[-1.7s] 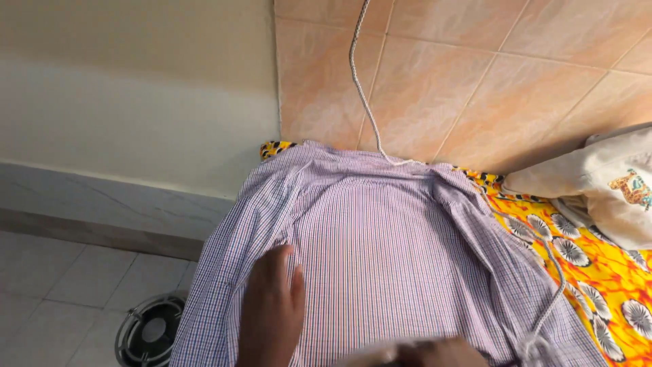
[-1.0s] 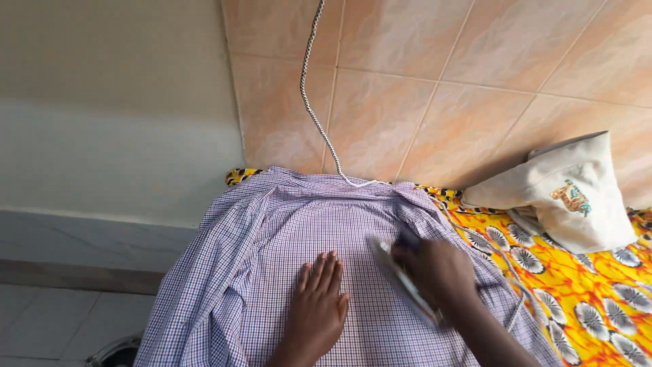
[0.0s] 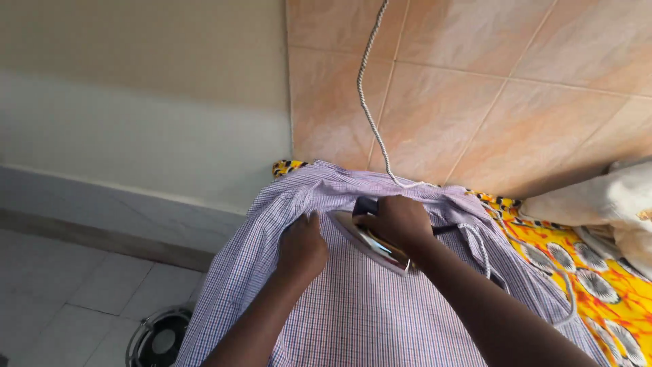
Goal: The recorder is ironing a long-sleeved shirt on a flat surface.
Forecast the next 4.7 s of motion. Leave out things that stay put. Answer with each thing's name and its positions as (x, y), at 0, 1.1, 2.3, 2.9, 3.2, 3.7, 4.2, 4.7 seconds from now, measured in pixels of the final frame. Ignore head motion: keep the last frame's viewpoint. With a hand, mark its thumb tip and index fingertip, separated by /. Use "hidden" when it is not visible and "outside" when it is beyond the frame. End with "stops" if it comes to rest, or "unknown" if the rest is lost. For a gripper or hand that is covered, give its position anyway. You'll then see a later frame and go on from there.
purple checked long-sleeved shirt: (372, 285) (372, 285) (372, 285) (372, 285) (372, 285) (372, 285) (381, 311) (389, 308)
corded iron with black handle: (379, 240) (407, 358) (387, 337) (406, 356) outside outside outside outside
left hand: (321, 235)/(314, 213) (355, 267)/(348, 247) (292, 267)/(316, 252) (320, 291)/(340, 273) (337, 277)/(353, 267) (290, 280)/(271, 262) (288, 282)/(238, 234) (262, 270)/(242, 252)
right hand: (357, 228)/(387, 229) (399, 334)/(418, 335) (366, 337)/(392, 331) (401, 348)/(424, 354) outside outside (601, 321)/(628, 298) (577, 312)/(567, 309)

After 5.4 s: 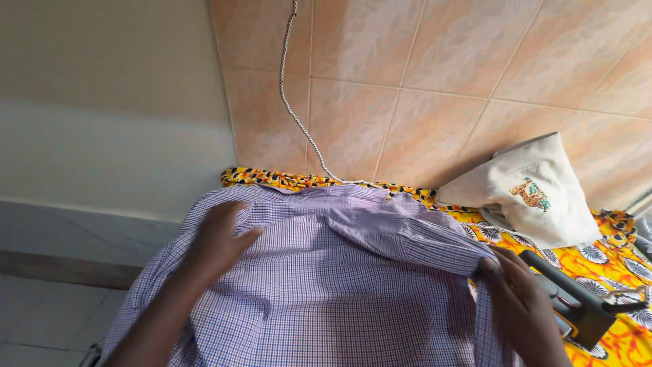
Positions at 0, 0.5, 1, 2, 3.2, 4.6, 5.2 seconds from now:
purple checked long-sleeved shirt: (321, 285) (311, 297) (295, 316) outside outside (313, 314) (301, 323)
corded iron with black handle: (565, 298) (565, 298) (565, 298) (565, 298) (565, 298) (565, 298) (538, 310)
left hand: (261, 233)/(242, 202) (330, 240)/(323, 236) (311, 289)/(336, 231) outside (86, 242)/(84, 227) (295, 260)/(299, 247) (310, 251)/(301, 240)
right hand: (490, 264)/(480, 250) (532, 305)/(536, 291) (418, 324)/(435, 294) outside outside (392, 269)/(396, 269) (540, 295)/(566, 300)

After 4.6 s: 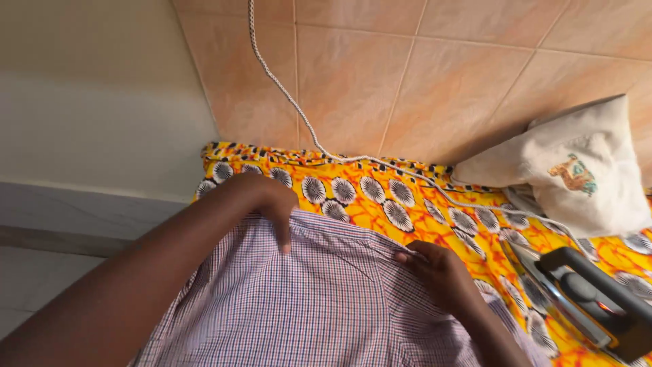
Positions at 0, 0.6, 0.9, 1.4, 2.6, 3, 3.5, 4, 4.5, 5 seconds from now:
purple checked long-sleeved shirt: (311, 301) (299, 308) (294, 304) (271, 309) (280, 308) (280, 304) (268, 300) stops
corded iron with black handle: (581, 298) (569, 298) (542, 280) (342, 291) (368, 289) (374, 281) (346, 270) (320, 260) (353, 252) (338, 274)
left hand: (284, 251)/(292, 233) (304, 235)/(296, 220) (319, 236)/(313, 219) (323, 229)/(317, 223) (324, 224)/(314, 221) (324, 224)/(310, 224) (278, 232)/(278, 211) (282, 220)/(283, 205) stops
right hand: (399, 258)/(405, 255) (571, 280)/(603, 286) (534, 261)/(553, 265) (328, 287)/(353, 269) (351, 285)/(370, 273) (361, 271)/(383, 264) (333, 260)/(356, 252) (308, 257)/(327, 242) (336, 248)/(359, 244) (328, 265)/(345, 254)

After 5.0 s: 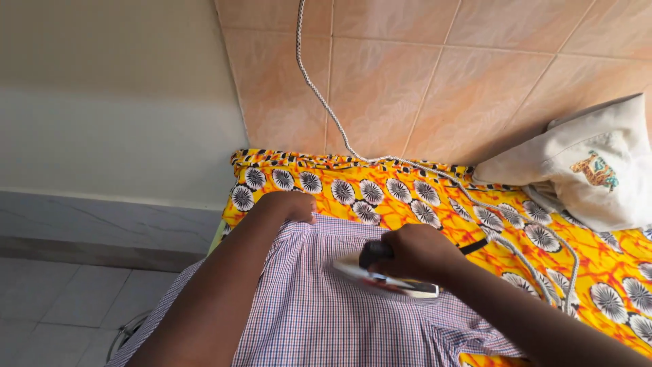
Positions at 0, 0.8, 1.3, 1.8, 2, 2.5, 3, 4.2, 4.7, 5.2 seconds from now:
corded iron with black handle: (389, 271) (370, 269) (411, 285) (388, 264) (371, 302) (399, 263) (436, 279) (418, 311) (410, 275) (364, 259)
left hand: (316, 224)/(314, 212) (311, 219)/(308, 211) (314, 218)/(311, 212) (309, 218)/(307, 213) (310, 219)/(308, 214) (308, 220)/(306, 215) (310, 218)/(305, 214) (313, 210)/(314, 203) (353, 304)/(327, 255) (292, 264)/(290, 246)
right hand: (376, 264)/(389, 254) (354, 268)/(366, 255) (400, 279)/(408, 266) (372, 264)/(385, 260) (352, 291)/(366, 278) (382, 257)/(401, 256) (429, 277)/(439, 271) (414, 303)/(421, 292) (394, 262)/(414, 259) (346, 260)/(361, 245)

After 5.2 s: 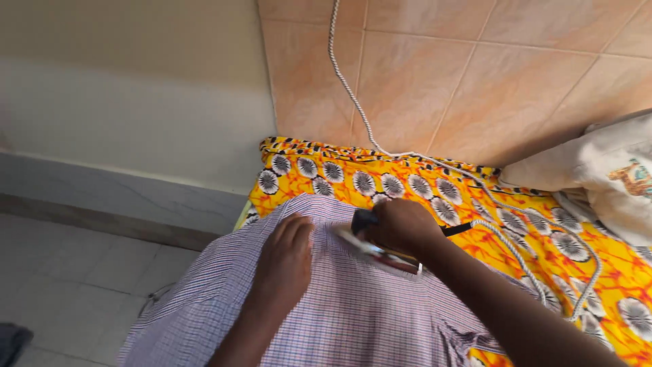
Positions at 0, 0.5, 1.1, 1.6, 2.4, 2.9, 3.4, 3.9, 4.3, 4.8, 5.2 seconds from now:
purple checked long-sleeved shirt: (311, 296) (311, 296) (311, 296) (311, 296) (335, 277) (340, 277) (355, 275) (355, 280) stops
corded iron with black handle: (380, 245) (385, 286) (467, 275) (539, 248) (584, 255) stops
left hand: (310, 242)/(310, 224) (321, 252)/(322, 234) (381, 276)/(373, 244) (379, 275)/(372, 244) (414, 236)/(407, 225) (442, 264)/(432, 253) (458, 260)/(454, 252) (475, 276)/(470, 261) (485, 270)/(467, 261) (492, 269)/(478, 266) (485, 255)/(471, 249)
right hand: (362, 242)/(379, 230) (380, 279)/(388, 269) (451, 273)/(462, 264) (519, 238)/(542, 231) outside outside outside outside outside outside outside

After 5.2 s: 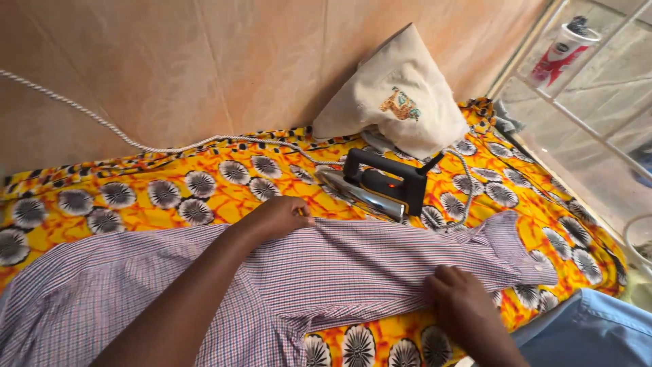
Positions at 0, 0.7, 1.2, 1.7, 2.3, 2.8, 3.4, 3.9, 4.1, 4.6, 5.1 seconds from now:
purple checked long-sleeved shirt: (214, 306) (193, 321) (182, 321) (187, 326) (172, 334) (175, 334) (178, 329) (180, 327) (176, 327) (133, 348) (124, 360)
corded iron with black handle: (375, 187) (373, 187) (334, 276) (314, 273) (293, 266) (279, 267) (298, 287) (349, 292) (347, 294) (343, 305) (361, 327)
left hand: (313, 225)/(305, 222) (264, 223)/(264, 224) (260, 223)/(253, 223) (257, 221)/(252, 221) (231, 233)/(223, 230) (228, 229)/(225, 232) (230, 226)/(230, 226) (234, 226)/(232, 227) (231, 226)/(228, 227) (283, 360)/(282, 317) outside/(273, 359)
right hand: (434, 309)/(429, 291) (359, 177)/(375, 164) (312, 270)/(331, 257) (289, 259)/(316, 256) (271, 261)/(300, 250) (253, 257)/(281, 245) (284, 272)/(301, 258) (334, 291)/(352, 279) (330, 291)/(344, 279) (329, 300)/(333, 283) (354, 335)/(356, 307)

